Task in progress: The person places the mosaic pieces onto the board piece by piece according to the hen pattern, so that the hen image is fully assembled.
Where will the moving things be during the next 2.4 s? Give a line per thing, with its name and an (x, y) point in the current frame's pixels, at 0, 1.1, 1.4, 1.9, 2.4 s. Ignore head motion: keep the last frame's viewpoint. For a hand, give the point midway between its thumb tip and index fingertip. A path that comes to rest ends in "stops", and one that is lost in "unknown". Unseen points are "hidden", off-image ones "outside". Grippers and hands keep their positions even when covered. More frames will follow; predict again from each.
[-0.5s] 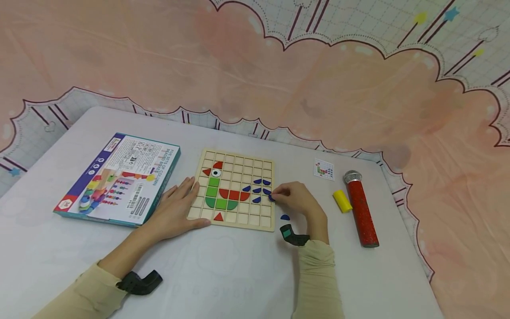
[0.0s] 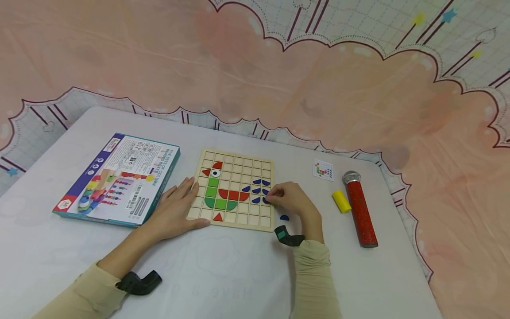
blue semicircle mosaic piece: (284, 217) (284, 217) (284, 217) (281, 207) (284, 205)
right hand: (261, 199) (262, 203) (268, 205) (275, 206) (276, 207)

